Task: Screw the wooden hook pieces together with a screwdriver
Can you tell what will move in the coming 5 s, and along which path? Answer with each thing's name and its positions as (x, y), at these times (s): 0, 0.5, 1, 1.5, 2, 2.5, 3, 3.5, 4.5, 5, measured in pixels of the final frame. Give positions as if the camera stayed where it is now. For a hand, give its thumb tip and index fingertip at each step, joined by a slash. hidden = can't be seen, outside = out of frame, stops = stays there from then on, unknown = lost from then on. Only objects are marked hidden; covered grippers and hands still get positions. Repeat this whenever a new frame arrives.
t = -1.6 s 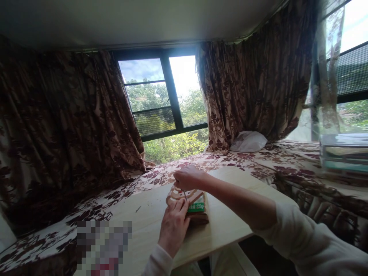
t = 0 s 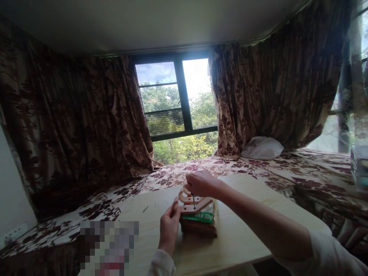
left hand: (182, 204)/(181, 202) (191, 223)/(189, 211) (204, 219)/(197, 205) (204, 219)/(197, 205) (203, 219)/(197, 205) (203, 219)/(196, 205) (203, 219)/(197, 206) (202, 218)/(197, 205) (203, 222)/(198, 205) (204, 222)/(198, 205)

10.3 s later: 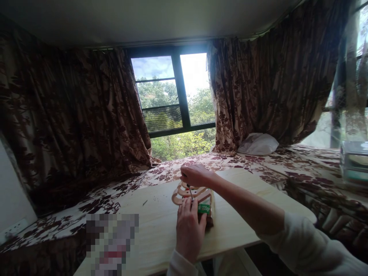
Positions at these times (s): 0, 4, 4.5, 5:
black-handled screwdriver: (189, 186) (193, 165) stops
right hand: (182, 177)/(184, 177) (190, 163)/(194, 166) stops

